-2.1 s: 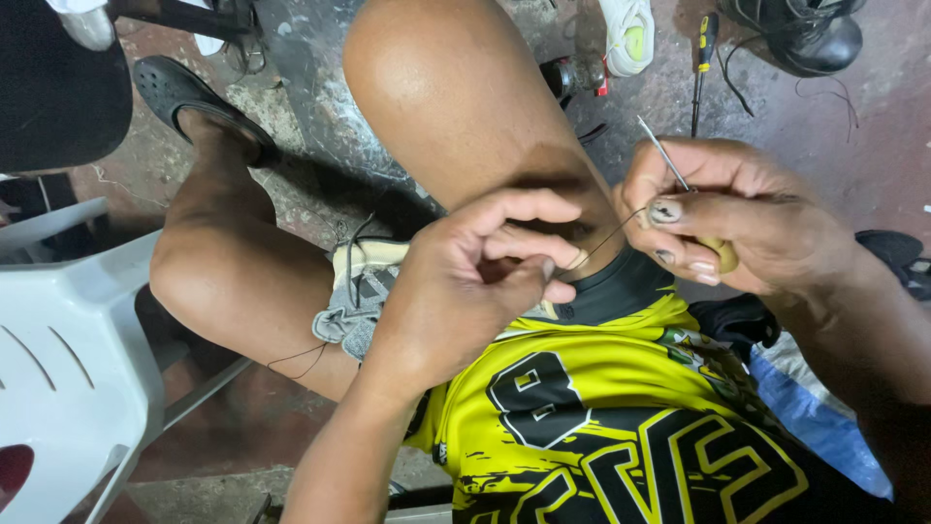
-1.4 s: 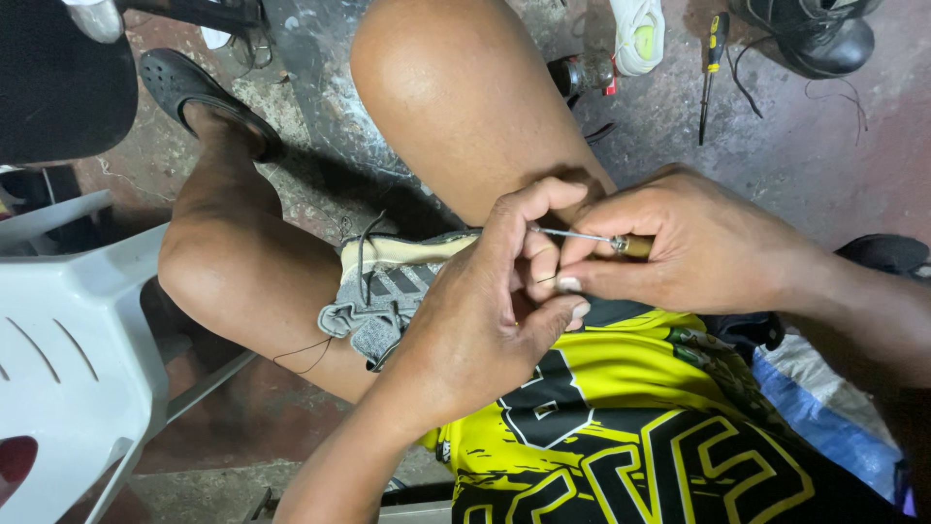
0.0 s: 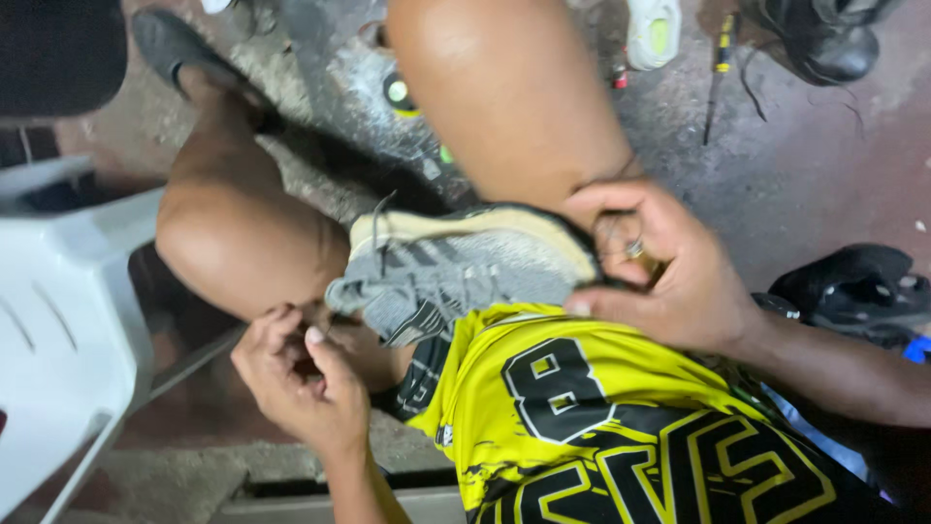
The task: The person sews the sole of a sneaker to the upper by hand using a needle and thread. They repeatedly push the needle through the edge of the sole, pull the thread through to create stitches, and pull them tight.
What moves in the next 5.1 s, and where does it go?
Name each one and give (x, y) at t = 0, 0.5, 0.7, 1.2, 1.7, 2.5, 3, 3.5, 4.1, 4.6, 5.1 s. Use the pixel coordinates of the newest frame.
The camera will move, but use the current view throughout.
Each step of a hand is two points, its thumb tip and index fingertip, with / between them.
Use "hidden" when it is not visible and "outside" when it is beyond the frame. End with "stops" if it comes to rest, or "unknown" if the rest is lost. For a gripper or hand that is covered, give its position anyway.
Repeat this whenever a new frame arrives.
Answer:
gray sneaker with cream sole: (465, 268) (468, 265) (477, 256) (447, 282) (442, 282) (456, 275) (454, 283) (449, 295) (450, 291) (445, 300) (445, 236)
wooden-handled stitching awl: (637, 252) (685, 190) (700, 180) (648, 236) (622, 243) (614, 265) (637, 256) (661, 247) (610, 218) (602, 210) (608, 226)
black sewing thread: (313, 323) (348, 330) (367, 329) (316, 332) (275, 352) (306, 350) (605, 218) (607, 263) (581, 258) (571, 271) (592, 265)
left hand: (310, 329)/(293, 311) (378, 334)/(327, 321) (364, 340)/(353, 344) (373, 348)/(348, 345) (205, 372)/(205, 396) (416, 334)/(425, 322) (412, 326)/(416, 304) (388, 334)/(386, 319) (409, 321)/(395, 298) (369, 346)/(367, 328) (559, 323)/(540, 228)
right hand: (576, 306)/(581, 211) (625, 223)/(635, 140) (645, 219)/(657, 140) (590, 268)/(591, 194) (576, 274)/(572, 217) (569, 316)/(554, 224) (659, 340)/(597, 234) (624, 274)/(634, 277) (619, 225)/(619, 256) (598, 214)/(612, 253) (610, 209)/(608, 251)

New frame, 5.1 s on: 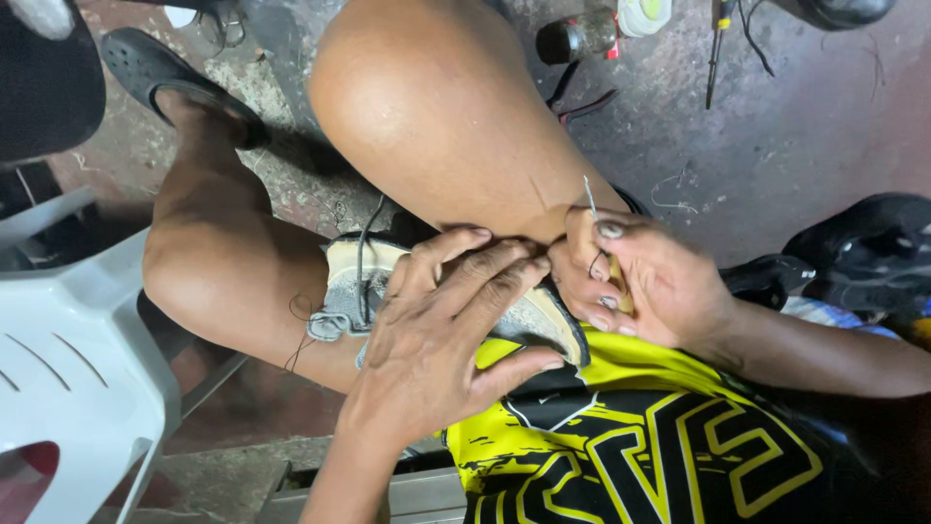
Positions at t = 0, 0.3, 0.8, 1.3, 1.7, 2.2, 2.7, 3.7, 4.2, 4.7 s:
gray sneaker with cream sole: (436, 294) (447, 311) (448, 324) (432, 319) (440, 311) (431, 304) (416, 298) (407, 280) (410, 288) (451, 311)
wooden-handled stitching awl: (607, 247) (658, 227) (651, 315) (588, 339) (595, 332) (569, 301) hidden hidden hidden (697, 231)
black sewing thread: (594, 266) (300, 334) (300, 334) (300, 334) (300, 334) (300, 334) (300, 334) (300, 334) (300, 334) (308, 353)
left hand: (561, 357)/(535, 263) (554, 381)/(535, 312) (523, 412)/(490, 353) (526, 382)/(494, 315) (531, 367)/(505, 296) (539, 349)/(519, 268) (539, 338)/(525, 245) (539, 326)/(519, 239) (543, 340)/(524, 250) (385, 370)/(300, 327)
right hand: (607, 230)/(607, 272) (665, 202)/(636, 247) (637, 328)/(614, 292) (597, 343)/(554, 325) (606, 337)/(565, 317) (633, 326)/(568, 294) (609, 309)/(562, 282) (622, 312)/(570, 280) (585, 306)/(552, 275) (665, 257)/(648, 236)

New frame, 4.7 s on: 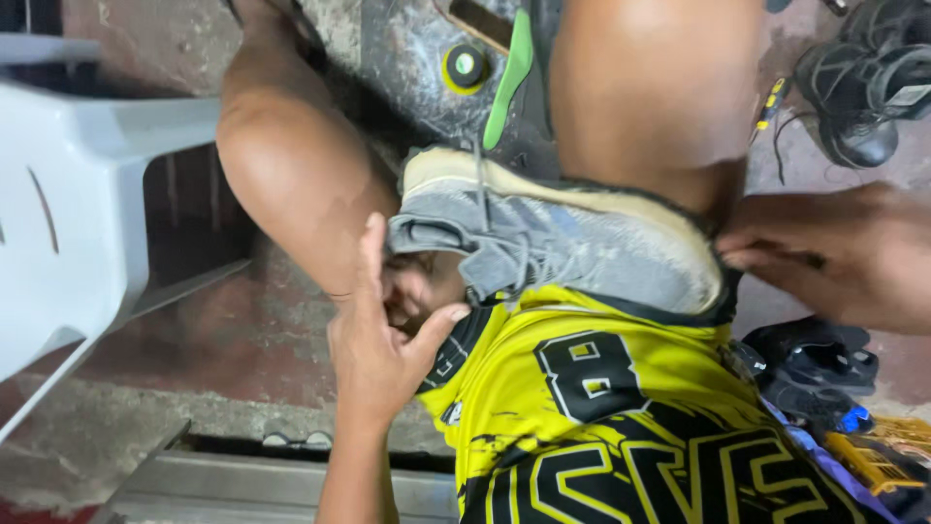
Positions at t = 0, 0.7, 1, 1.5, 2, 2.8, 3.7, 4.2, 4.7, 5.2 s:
gray sneaker with cream sole: (560, 240) (560, 240) (560, 240) (560, 240) (556, 244) (508, 261) (493, 255) (498, 255) (495, 263) (498, 263)
wooden-handled stitching awl: (778, 253) (796, 252) (802, 251) (827, 236) (763, 244) (679, 264) hidden hidden hidden hidden
black sewing thread: (367, 260) (370, 290) (394, 277) (372, 272) (399, 255) (310, 297) (301, 295) (303, 290) (301, 300) (297, 302)
left hand: (442, 302)/(371, 226) (444, 312)/(432, 306) (400, 294)/(393, 292) (432, 298)/(425, 292) (434, 276)/(438, 265) (440, 321)/(457, 287) (432, 313)/(445, 295) (437, 308)/(451, 286) (435, 321)/(447, 296) (428, 329)/(438, 303)
right hand: (740, 272)/(724, 250) (751, 270)/(723, 256) (758, 270)/(728, 252) (779, 247)/(753, 240) (733, 263)/(708, 241) (733, 289)/(693, 255) (735, 279)/(699, 240) (733, 272)/(700, 239) (725, 263)/(696, 230) (700, 255)/(771, 224)

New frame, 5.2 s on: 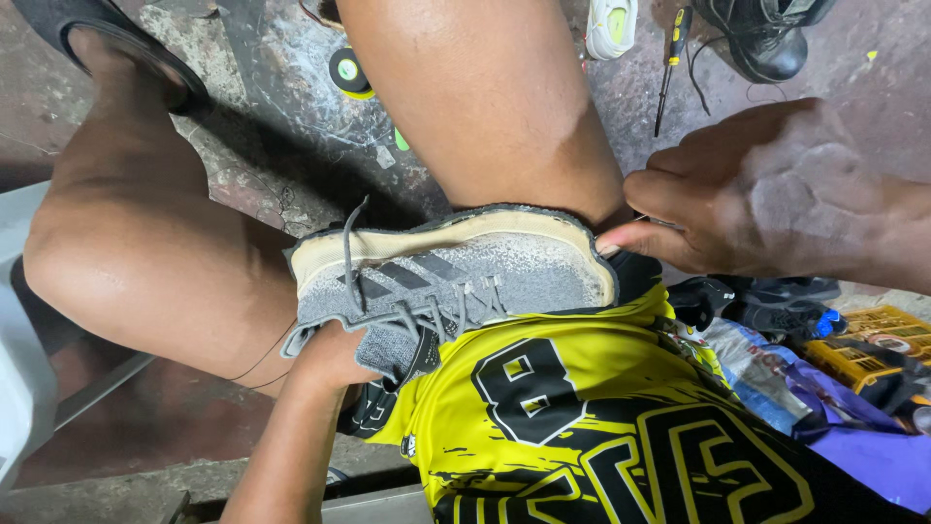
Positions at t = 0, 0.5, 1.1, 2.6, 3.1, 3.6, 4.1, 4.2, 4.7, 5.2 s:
gray sneaker with cream sole: (448, 274) (444, 279) (439, 289) (528, 261) stops
wooden-handled stitching awl: hidden hidden hidden (761, 227) (797, 218) (822, 253) (706, 275) (678, 283) (672, 289) (703, 293)
black sewing thread: (259, 370) (259, 368) (612, 246) (645, 270) (632, 294) (619, 292) (587, 302) (592, 299) (620, 221) (626, 213)
left hand: (397, 358)/(402, 328) (396, 352)/(399, 322) (380, 360)/(389, 345) (642, 306)/(670, 204) (627, 315)/(615, 227) (629, 294)/(647, 195) (667, 338)/(685, 168) (673, 340)/(686, 152) (667, 329)/(645, 130) (610, 329)/(621, 208)
right hand: (613, 255)/(677, 205) (655, 250)/(611, 217) (673, 235)/(675, 199) (695, 256)/(698, 263) (713, 258)/(711, 255) (735, 305)/(716, 301) (633, 314)/(618, 295) (616, 305)/(603, 295) (674, 290)/(639, 260) (690, 321)/(641, 237)

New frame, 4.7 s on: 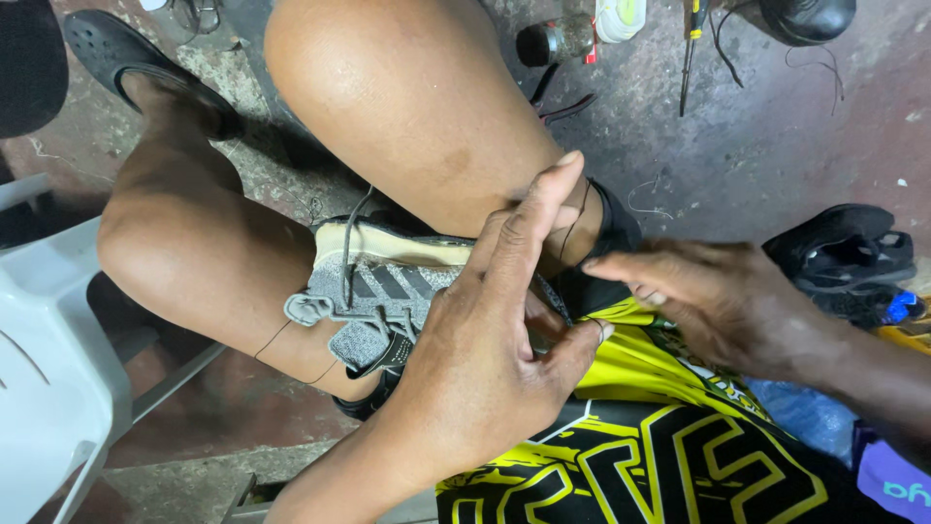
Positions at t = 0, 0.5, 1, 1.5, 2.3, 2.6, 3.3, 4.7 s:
gray sneaker with cream sole: (419, 288) (419, 288) (459, 294) (491, 273) (428, 311) (439, 298) stops
wooden-handled stitching awl: (640, 291) (654, 298) (648, 250) (680, 223) (598, 284) (613, 265) (614, 300) (602, 229)
black sewing thread: (575, 226) (584, 216) (305, 371) (387, 373) (259, 366) (304, 348) (570, 255) (561, 240)
left hand: (597, 337)/(555, 145) (532, 338)/(498, 231) (272, 458)/(236, 442) (373, 377)/(394, 387) (156, 411)/(166, 440) (224, 404)/(224, 392) (389, 344)/(391, 331) (404, 337)/(390, 300)
right hand: (645, 292)/(604, 262) (643, 326)/(592, 241) (615, 307)/(591, 233) (644, 260)/(628, 205) (566, 315)/(551, 250) (579, 309)/(561, 236) (590, 380)/(575, 234) (607, 241)/(613, 269)

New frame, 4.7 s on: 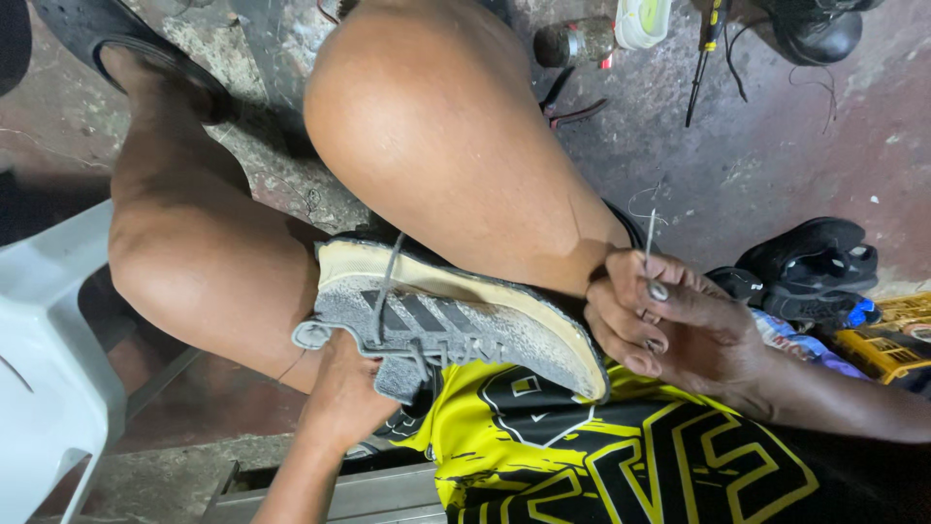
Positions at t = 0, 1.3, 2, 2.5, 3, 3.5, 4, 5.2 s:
gray sneaker with cream sole: (454, 320) (466, 328) (464, 326) (443, 323) (448, 321) (436, 310) (472, 377) (472, 377)
wooden-handled stitching awl: (646, 274) (636, 341) (620, 352) hidden hidden hidden hidden (766, 241)
black sewing thread: (604, 284) (268, 336) (268, 336) (268, 336) (268, 336) (268, 336) (268, 336) (293, 480)
left hand: (420, 358)/(402, 318) (577, 392)/(574, 323) (577, 394)/(574, 324) (587, 382)/(574, 305) (585, 388)/(555, 332) (579, 372)/(553, 320) (382, 420)/(296, 386) outside
right hand: (654, 290)/(652, 312) (651, 346)/(614, 320) (643, 363)/(592, 337) (656, 372)/(600, 325) (669, 355)/(605, 326) (646, 364)/(600, 336) (642, 351)/(628, 329) (726, 264)/(705, 261)

